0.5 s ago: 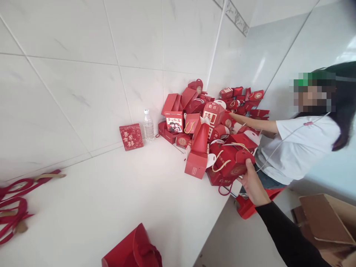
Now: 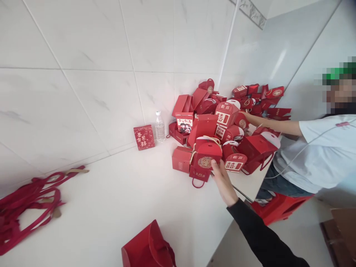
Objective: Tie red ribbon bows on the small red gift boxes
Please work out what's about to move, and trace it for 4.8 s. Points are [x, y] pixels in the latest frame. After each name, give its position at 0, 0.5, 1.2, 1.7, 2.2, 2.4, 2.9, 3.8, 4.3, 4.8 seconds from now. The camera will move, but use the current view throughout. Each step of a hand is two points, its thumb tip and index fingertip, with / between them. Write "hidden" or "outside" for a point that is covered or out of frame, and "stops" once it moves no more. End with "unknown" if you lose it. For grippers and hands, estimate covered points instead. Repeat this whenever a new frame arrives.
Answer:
small red gift box with petal flaps: [146, 248] [146, 248] [146, 248] outside outside outside outside outside outside outside
red satin ribbon: hidden outside [133, 263] [145, 259] [155, 238] [159, 238] [138, 230] [128, 252] [140, 259] [143, 260]
red gift box with gold emblem and rope handles: [207, 156] [189, 152] stops
right hand: [212, 159]/[212, 153] [164, 213]/[161, 188] [177, 255]/[175, 251] [173, 238]/[179, 249] [171, 209]/[167, 213] [175, 217]/[170, 217] [157, 211]/[141, 218] [151, 232]/[145, 231] [143, 240]/[130, 245] [146, 237]/[150, 244]

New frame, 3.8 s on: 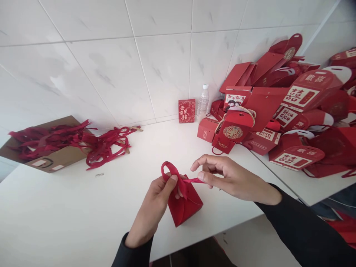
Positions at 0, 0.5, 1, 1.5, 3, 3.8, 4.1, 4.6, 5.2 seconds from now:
small red gift box with petal flaps: [185, 202] [189, 205] [188, 208] [188, 207] [193, 208] [197, 213] [195, 210] [194, 208] [199, 209]
red satin ribbon: [179, 180] [184, 190] [186, 191] [188, 196] [191, 205] [190, 190] [192, 194] [195, 199] [198, 203]
left hand: [179, 173]/[182, 194] [176, 188]/[182, 183] [176, 191]/[182, 195] [155, 190]/[161, 193] [165, 205]/[176, 205] [188, 188]/[192, 201] [188, 203]/[189, 205] [168, 196]/[171, 200] [180, 195]/[180, 201]
right hand: [199, 174]/[192, 173] [187, 179]/[177, 180] [190, 179]/[192, 184] [196, 178]/[192, 181] [210, 185]/[208, 192] [197, 191]/[188, 179] [199, 191]/[194, 194] [211, 196]/[205, 182] [215, 201]/[206, 200]

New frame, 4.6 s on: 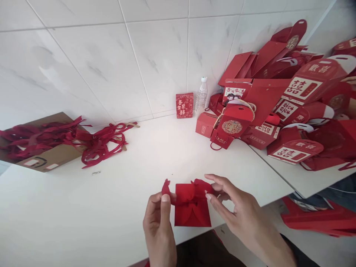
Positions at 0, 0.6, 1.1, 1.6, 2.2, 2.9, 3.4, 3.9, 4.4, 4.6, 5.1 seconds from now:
small red gift box with petal flaps: [192, 205] [197, 207] [196, 208] [200, 213] [202, 212] stops
red satin ribbon: [193, 196] [196, 200] [195, 204] [191, 191] [198, 195] [197, 190] [199, 196] [196, 199] [199, 196] [200, 199] [203, 202]
left hand: [165, 194]/[169, 198] [178, 193]/[178, 198] [176, 189]/[178, 198] [197, 201]/[200, 206] [191, 191]/[194, 191] [203, 190]/[206, 203] [197, 188]/[206, 188] [203, 197]/[205, 197] [198, 197]/[199, 188] [191, 199]/[201, 188] [190, 200]/[202, 201]
right hand: [209, 192]/[203, 178] [213, 198]/[204, 197] [215, 190]/[209, 189] [204, 203]/[193, 195] [217, 194]/[210, 199] [206, 187]/[197, 185] [208, 199]/[208, 206] [209, 206]/[199, 179] [206, 195]/[202, 198] [208, 201]/[203, 202] [202, 192]/[199, 199]

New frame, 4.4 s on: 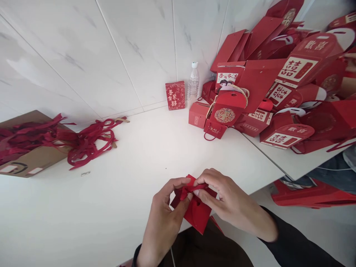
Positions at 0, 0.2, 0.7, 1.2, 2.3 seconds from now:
red satin ribbon: [191, 190] [192, 194] [195, 197] [199, 197] [193, 203]
left hand: [190, 192]/[191, 182] [183, 194]/[193, 183] [182, 195]/[193, 196] [184, 207]/[194, 208] [168, 227]/[161, 209]
right hand: [198, 189]/[194, 193] [200, 194]/[196, 196] [193, 187]/[190, 194] [201, 177]/[200, 184] [211, 168]/[205, 169]

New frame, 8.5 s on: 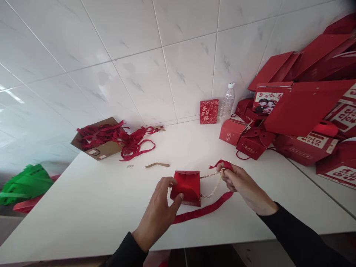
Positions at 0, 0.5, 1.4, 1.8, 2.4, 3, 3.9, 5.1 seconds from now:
red gift box with gold emblem and rope handles: [186, 188] [193, 184] [192, 181] [194, 185] [194, 184] [198, 191] [203, 198] [205, 210]
red satin ribbon: [217, 204] [230, 192] [212, 205] [212, 201] [216, 204] [219, 203] [212, 206] [189, 188]
left hand: [179, 192]/[178, 186] [190, 182]/[183, 184] [208, 183]/[201, 193] [190, 186]/[194, 189] [198, 191]/[200, 194] [201, 185]/[204, 186] [197, 178]/[198, 186] [191, 187]/[191, 187]
right hand: [219, 169]/[219, 175] [220, 152]/[211, 150] [196, 180]/[190, 174] [207, 177]/[209, 188] [208, 186]/[216, 200] [209, 185]/[215, 198] [204, 182]/[200, 186] [193, 185]/[195, 196]

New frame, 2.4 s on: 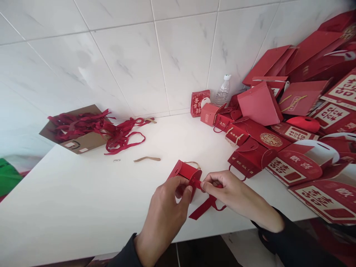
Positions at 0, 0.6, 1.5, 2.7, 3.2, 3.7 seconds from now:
red gift box with gold emblem and rope handles: [186, 179] [189, 186] [195, 194] [197, 206] [197, 198] [195, 190]
red satin ribbon: [209, 200] [211, 199] [205, 203] [181, 184] [174, 181] [151, 177]
left hand: [190, 187]/[192, 190] [193, 181]/[196, 181] [190, 173]/[190, 182] [183, 183]/[182, 183] [173, 174]/[171, 183] [115, 167]/[112, 169]
right hand: [200, 182]/[208, 195] [202, 180]/[207, 193] [197, 177]/[192, 182] [185, 181]/[186, 192] [183, 183]/[182, 182] [201, 186]/[201, 166]

